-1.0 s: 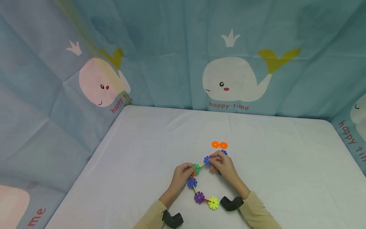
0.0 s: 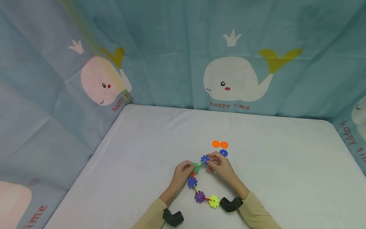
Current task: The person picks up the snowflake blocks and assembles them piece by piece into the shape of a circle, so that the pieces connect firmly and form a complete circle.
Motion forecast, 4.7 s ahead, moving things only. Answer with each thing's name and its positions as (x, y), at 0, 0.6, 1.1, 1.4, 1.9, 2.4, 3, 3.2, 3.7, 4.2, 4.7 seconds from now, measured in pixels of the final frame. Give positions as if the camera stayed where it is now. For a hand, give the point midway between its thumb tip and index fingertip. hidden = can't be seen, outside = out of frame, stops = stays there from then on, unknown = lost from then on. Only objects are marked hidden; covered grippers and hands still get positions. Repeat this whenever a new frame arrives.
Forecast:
multicolored snowflake block chain: (193, 184) (194, 183) (193, 183) (194, 184) (194, 190) stops
blue snowflake block: (205, 160) (204, 159) (204, 158) (203, 159) (200, 164) stops
orange snowflake block: (216, 144) (215, 145) (212, 158) (211, 161) (210, 163) stops
right hand: (203, 161) (211, 148) (209, 159) (209, 163) (205, 164) stops

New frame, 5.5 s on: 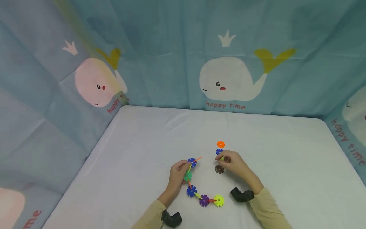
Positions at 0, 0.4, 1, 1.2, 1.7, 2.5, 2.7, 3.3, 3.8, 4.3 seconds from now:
multicolored snowflake block chain: (192, 191) (193, 191) (193, 194) (195, 194) (195, 196) (195, 197) (193, 198) (194, 198) (199, 206) (201, 201)
blue snowflake block: (192, 163) (190, 163) (193, 166) (194, 167) (194, 168) (194, 169) (194, 170) (193, 169) (192, 179) (191, 175)
orange snowflake block: (198, 160) (197, 159) (199, 163) (200, 164) (200, 165) (201, 167) (200, 168) (198, 166) (196, 173) (192, 167)
brown snowflake block: (220, 169) (219, 169) (216, 167) (210, 163) (207, 164) (206, 164) (205, 165) (203, 163) (201, 168) (196, 162)
left hand: (188, 165) (187, 165) (189, 167) (190, 168) (191, 168) (192, 170) (192, 169) (191, 169) (195, 170) (190, 165)
right hand: (214, 162) (214, 171) (212, 167) (209, 163) (206, 165) (205, 166) (205, 167) (202, 166) (210, 160) (217, 162)

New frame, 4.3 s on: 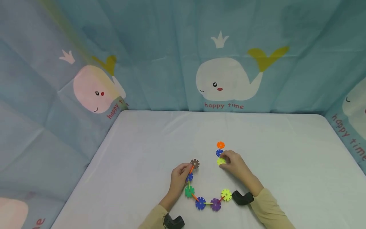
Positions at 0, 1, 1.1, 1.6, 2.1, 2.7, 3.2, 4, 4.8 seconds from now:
yellow snowflake block: (221, 162) (203, 166) (203, 166) (203, 168) (202, 168) (197, 164) (196, 163) (197, 165) (201, 168)
blue snowflake block: (220, 153) (220, 153) (220, 153) (220, 153) (220, 153) (219, 153) (220, 159) (211, 165) (207, 166)
right hand: (217, 163) (202, 168) (202, 168) (202, 170) (202, 171) (215, 163) (214, 162) (209, 167) (206, 165)

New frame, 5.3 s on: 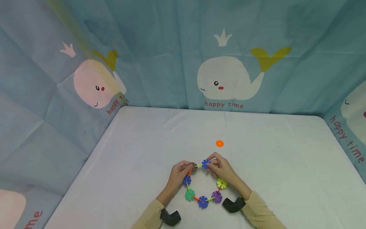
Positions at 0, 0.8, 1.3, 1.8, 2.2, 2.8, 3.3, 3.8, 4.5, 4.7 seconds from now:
multicolored snowflake block chain: (203, 202) (204, 203) (202, 203) (205, 206) (210, 203) stops
blue snowflake block: (187, 181) (186, 183) (185, 182) (184, 187) (188, 185) (186, 190) stops
orange snowflake block: (190, 172) (189, 175) (187, 173) (186, 179) (188, 176) (187, 181) stops
brown snowflake block: (194, 167) (193, 170) (191, 168) (189, 175) (189, 171) (189, 177) stops
yellow snowflake block: (200, 166) (198, 168) (195, 165) (193, 168) (192, 164) (193, 170) stops
blue snowflake block: (206, 164) (204, 165) (201, 162) (199, 164) (196, 160) (199, 166) stops
orange snowflake block: (220, 144) (220, 144) (220, 144) (220, 144) (217, 152) (208, 162) (206, 165) stops
right hand: (204, 164) (201, 165) (200, 162) (201, 158) (213, 156) (205, 162) (203, 166) (202, 170) (202, 170) (205, 167)

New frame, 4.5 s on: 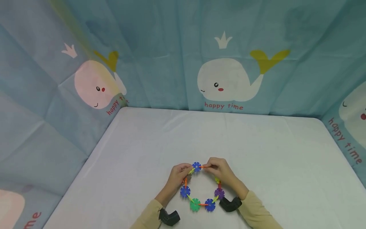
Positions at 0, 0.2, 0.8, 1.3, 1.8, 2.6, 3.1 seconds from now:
multicolored snowflake block chain: (210, 205) (211, 206) (211, 202) (212, 199) stops
right hand: (201, 171) (205, 168) (214, 174) (210, 169) (209, 166) (206, 170) (207, 168)

